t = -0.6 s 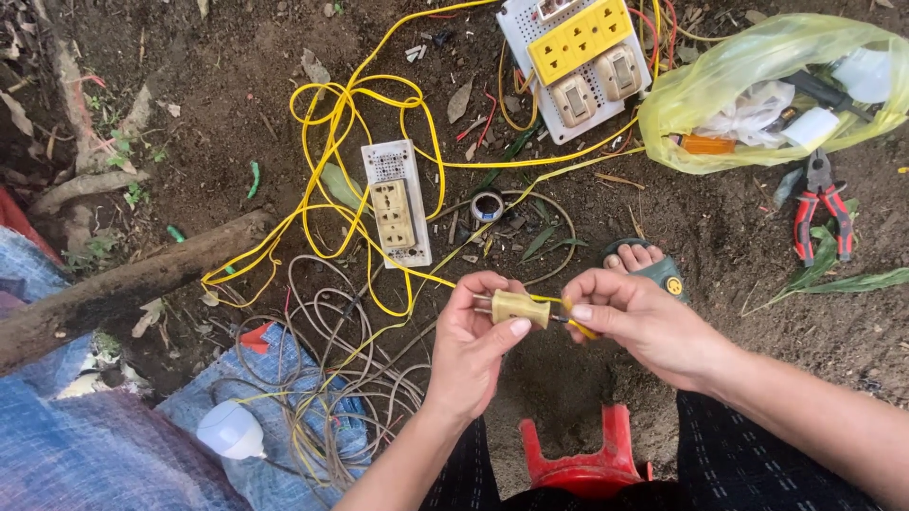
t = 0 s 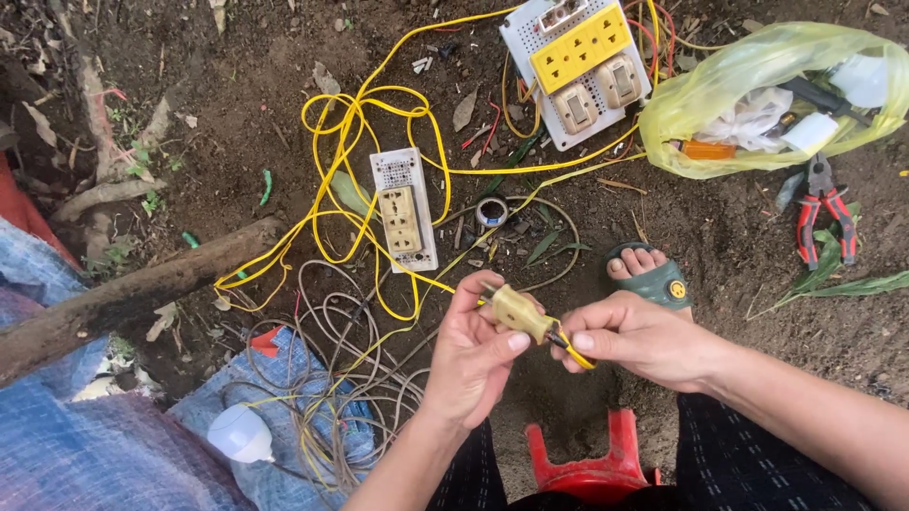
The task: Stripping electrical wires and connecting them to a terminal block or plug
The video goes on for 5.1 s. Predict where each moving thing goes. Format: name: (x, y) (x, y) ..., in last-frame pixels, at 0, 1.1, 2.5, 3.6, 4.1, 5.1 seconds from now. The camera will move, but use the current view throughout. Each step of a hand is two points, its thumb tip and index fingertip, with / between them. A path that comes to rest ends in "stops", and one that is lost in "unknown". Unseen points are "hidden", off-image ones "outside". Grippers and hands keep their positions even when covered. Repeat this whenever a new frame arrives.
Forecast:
beige two-pin plug with yellow wire: (521, 314) (498, 323) (496, 320) (506, 324) stops
left hand: (527, 339)/(503, 285) (499, 352)/(470, 290) (508, 343)/(469, 287) (527, 356)/(482, 296) (543, 357)/(481, 280) (538, 357)/(492, 279)
right hand: (572, 342)/(559, 364) (556, 259)/(554, 276) (539, 348)/(540, 340) (542, 359)/(546, 355) (546, 348)/(555, 349) (562, 374)/(533, 364)

